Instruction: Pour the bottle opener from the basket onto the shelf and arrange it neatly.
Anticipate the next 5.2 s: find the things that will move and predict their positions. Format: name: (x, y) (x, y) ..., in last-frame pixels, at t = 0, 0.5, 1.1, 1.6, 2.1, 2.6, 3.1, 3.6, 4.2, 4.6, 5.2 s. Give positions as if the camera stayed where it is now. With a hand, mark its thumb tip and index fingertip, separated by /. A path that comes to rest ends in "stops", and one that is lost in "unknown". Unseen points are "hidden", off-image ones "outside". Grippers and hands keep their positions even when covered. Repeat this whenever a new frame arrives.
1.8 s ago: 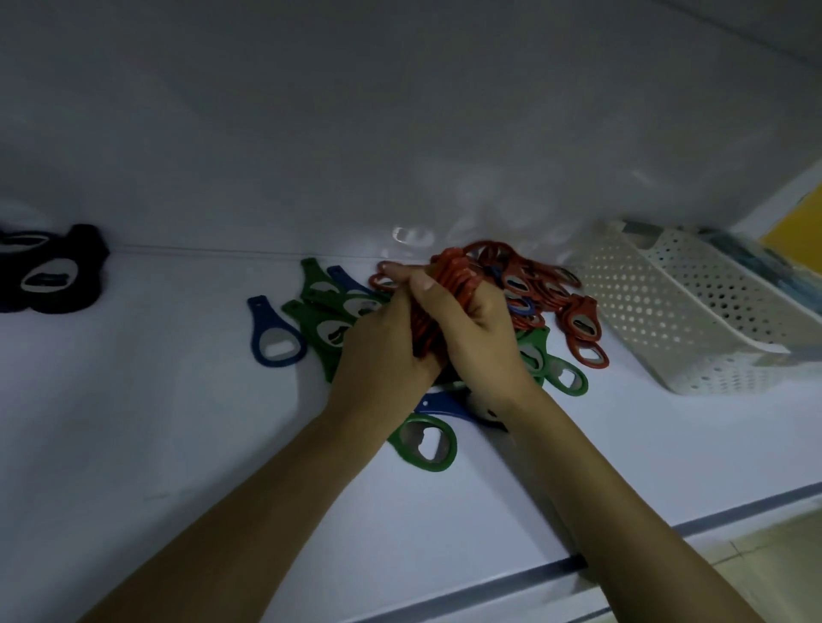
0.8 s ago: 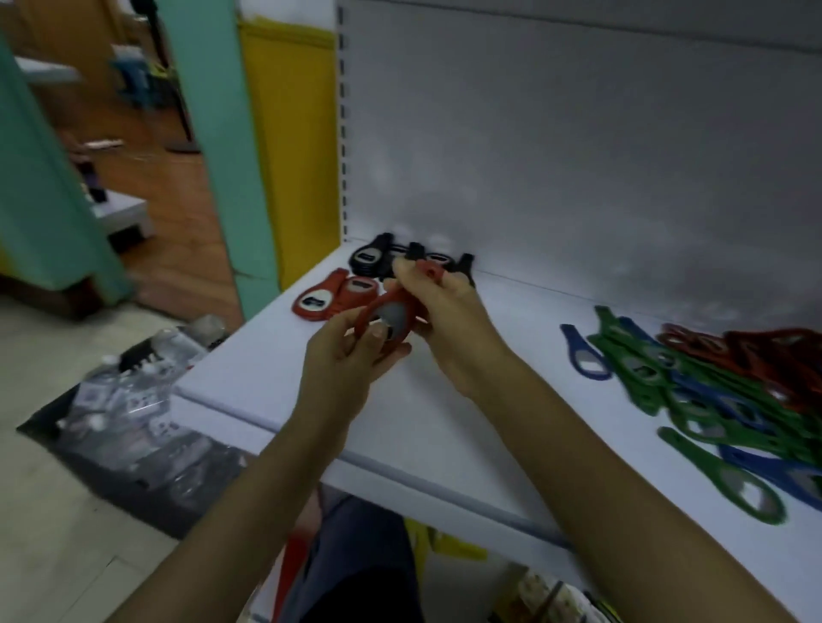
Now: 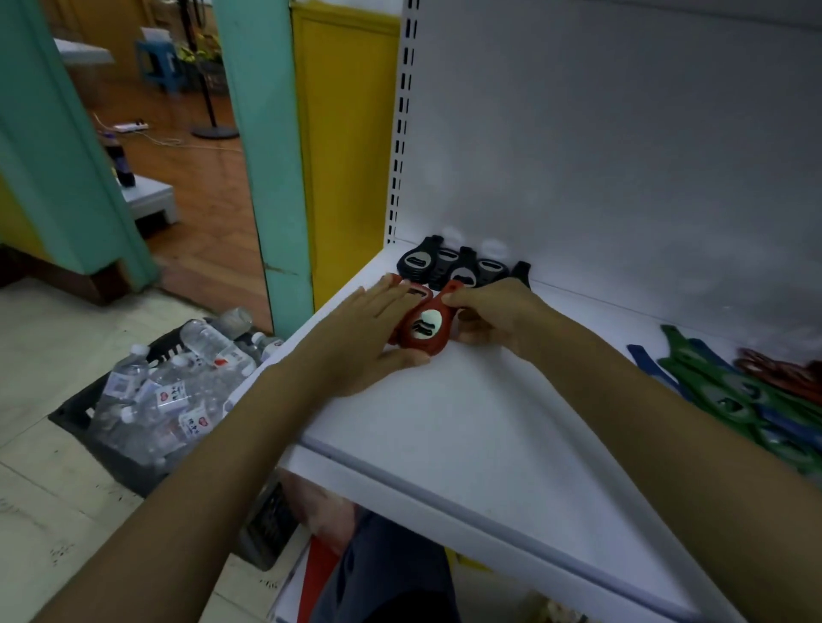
left hand: (430, 352)/(424, 284) (422, 340)/(421, 289) (421, 340)/(422, 291) (424, 342)/(423, 285) (675, 411)/(674, 339) outside outside outside outside outside outside
right hand: (441, 302)/(448, 307) (437, 305)/(443, 305) (437, 304)/(440, 309) (443, 307)/(443, 314) (667, 380)/(685, 340) outside outside outside outside outside outside

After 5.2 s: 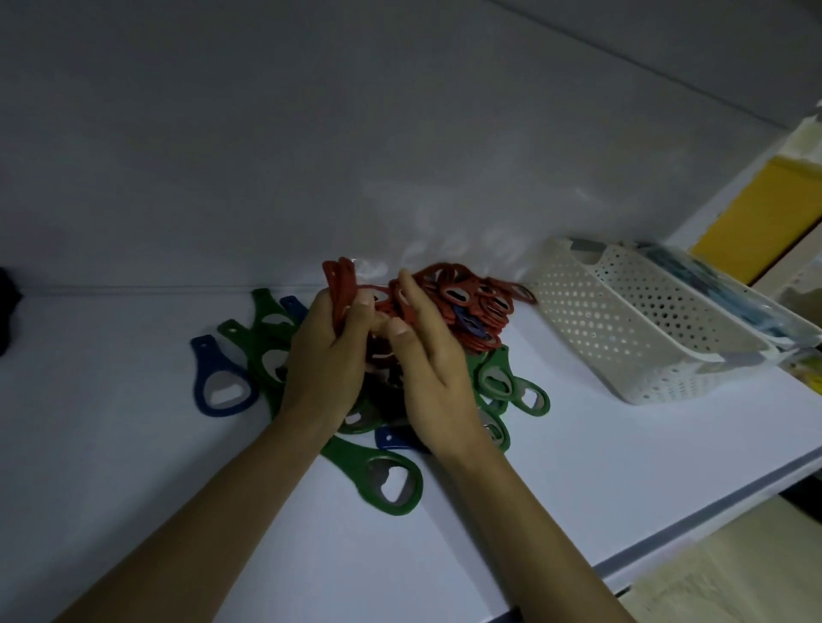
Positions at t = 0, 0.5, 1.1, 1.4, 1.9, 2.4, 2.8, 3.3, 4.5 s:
stack of red bottle openers: (343, 295) (290, 274) (328, 293) (344, 296) (334, 305) (308, 291) (332, 295) (327, 294) (373, 292)
left hand: (361, 285)/(375, 289) (305, 267)/(321, 276) (350, 286)/(358, 290) (359, 296)/(365, 290) (330, 277)/(352, 288) (297, 272)/(320, 264) (349, 290)/(341, 270) (341, 285)/(343, 276) (361, 308)/(356, 248)
right hand: (397, 322)/(400, 274) (371, 358)/(371, 345) (361, 348)/(342, 339) (442, 285)/(441, 281) (468, 272)/(458, 273) (345, 326)/(335, 315) (445, 319)/(443, 308) (446, 279)/(437, 279) (369, 245)/(353, 255)

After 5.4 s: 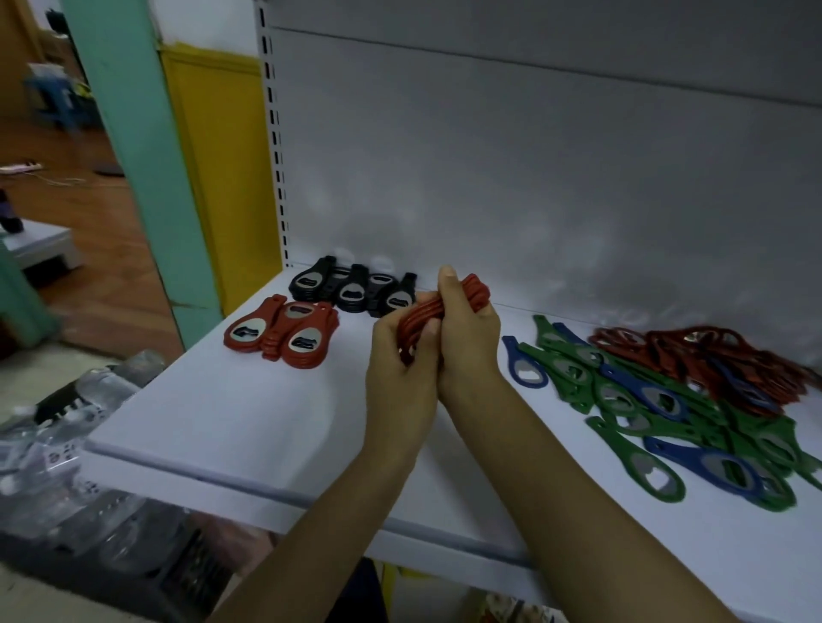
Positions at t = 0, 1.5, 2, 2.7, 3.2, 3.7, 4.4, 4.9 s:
stack of red bottle openers: (439, 310) (353, 346) (355, 341) (354, 340) (339, 334) stops
left hand: (437, 316)/(425, 305) (329, 353)/(312, 341) (337, 379)/(333, 334) (325, 376)/(328, 342) (437, 364)/(440, 325) (685, 401)/(677, 379) (654, 373)/(656, 327) (610, 325)/(612, 340)
right hand: (440, 269)/(430, 289) (380, 342)/(357, 329) (365, 342)/(371, 326) (364, 338)/(354, 314) (453, 332)/(450, 306) (732, 394)/(726, 383) (704, 366)/(693, 349) (693, 346)/(685, 338)

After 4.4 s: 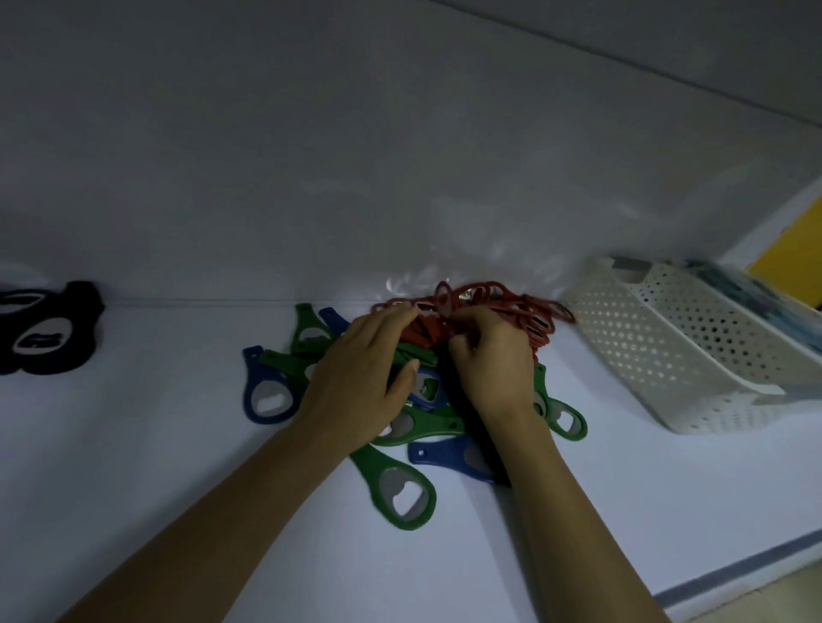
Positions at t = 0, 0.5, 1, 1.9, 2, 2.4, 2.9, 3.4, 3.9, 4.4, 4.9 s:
stack of red bottle openers: hidden (365, 301) (339, 286) (351, 294) (339, 292) (387, 315) (363, 309) (350, 302) (364, 309) (365, 310) (357, 306)
left hand: (415, 360)/(412, 304) (360, 314)/(366, 330) (349, 301)/(350, 290) (360, 307)/(356, 298) (359, 300)/(350, 293) (398, 328)/(389, 318) (383, 325)/(376, 307) (362, 317)/(371, 305) (413, 330)/(386, 301) (380, 338)/(371, 302) (410, 332)/(371, 293)
right hand: (465, 335)/(455, 317) (451, 317)/(445, 307) (477, 303)/(459, 296) (429, 326)/(419, 313) (444, 310)/(436, 299) (435, 298)/(429, 279) (426, 335)/(421, 328) (453, 338)/(450, 312) (446, 308)/(457, 285) (427, 331)/(419, 308) (444, 305)/(438, 287)

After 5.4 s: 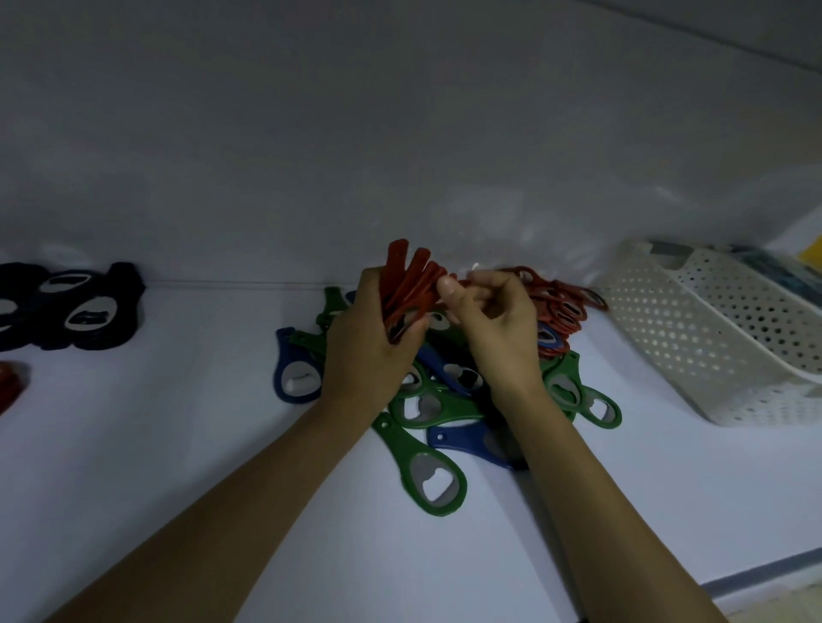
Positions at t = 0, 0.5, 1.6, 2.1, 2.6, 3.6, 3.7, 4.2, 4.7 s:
stack of red bottle openers: (410, 290) (423, 295) outside outside outside outside outside hidden hidden
blue bottle opener: (547, 338) (547, 338) (547, 338) (547, 338) (547, 338) (547, 338) (547, 338) (515, 322) (498, 324)
left hand: (433, 314)/(406, 271) (424, 343)/(404, 268) outside/(3, 388) outside outside (442, 391)/(447, 331) (490, 372)/(491, 324) (491, 354)/(485, 321) (467, 349)/(472, 350)
right hand: (434, 287)/(459, 278) (403, 276)/(396, 284) outside/(25, 336) (7, 366)/(34, 370) outside/(44, 402) (473, 362)/(456, 361) (541, 373)/(532, 367) (525, 337)/(521, 334) (521, 303)/(535, 294)

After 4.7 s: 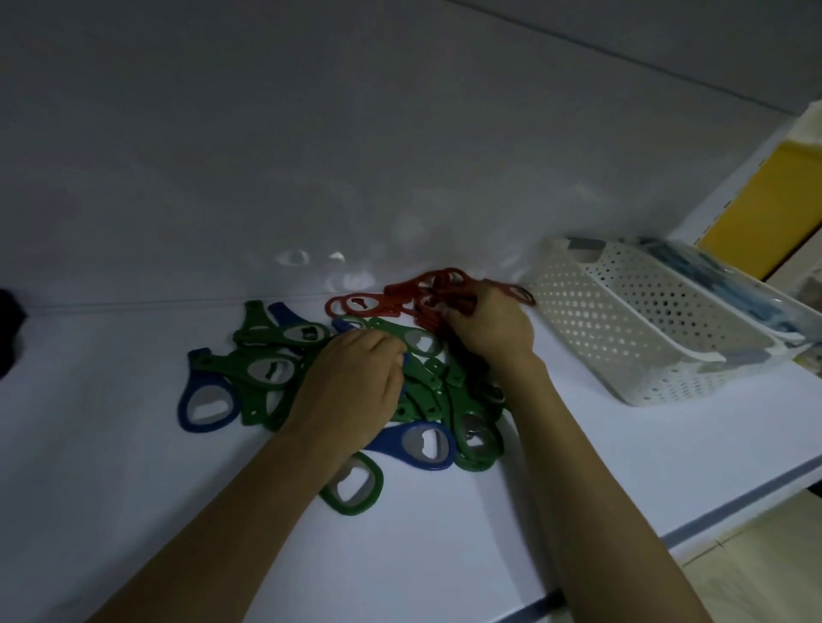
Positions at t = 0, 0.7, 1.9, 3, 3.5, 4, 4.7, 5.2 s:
bunch of red bottle openers: hidden (342, 288) (310, 289) (300, 296) (328, 303) (328, 301) (332, 309) (319, 306)
blue bottle opener: (425, 327) (385, 330) (385, 330) (385, 330) (385, 330) (385, 330) (385, 330) hidden
red bottle opener: hidden hidden hidden hidden hidden hidden (444, 296) (397, 300)
left hand: (391, 355)/(399, 355) (346, 308)/(354, 283) (327, 293)/(336, 285) (322, 303)/(329, 286) (365, 301)/(358, 290) (351, 307)/(352, 293) (351, 309)/(348, 292) (336, 295)/(344, 295)
right hand: (448, 303)/(462, 294) (435, 254)/(409, 268) (414, 282)/(413, 282) (402, 290)/(399, 280) (372, 291)/(370, 292) (428, 314)/(457, 316) (422, 287)/(432, 290) (403, 276)/(398, 278)

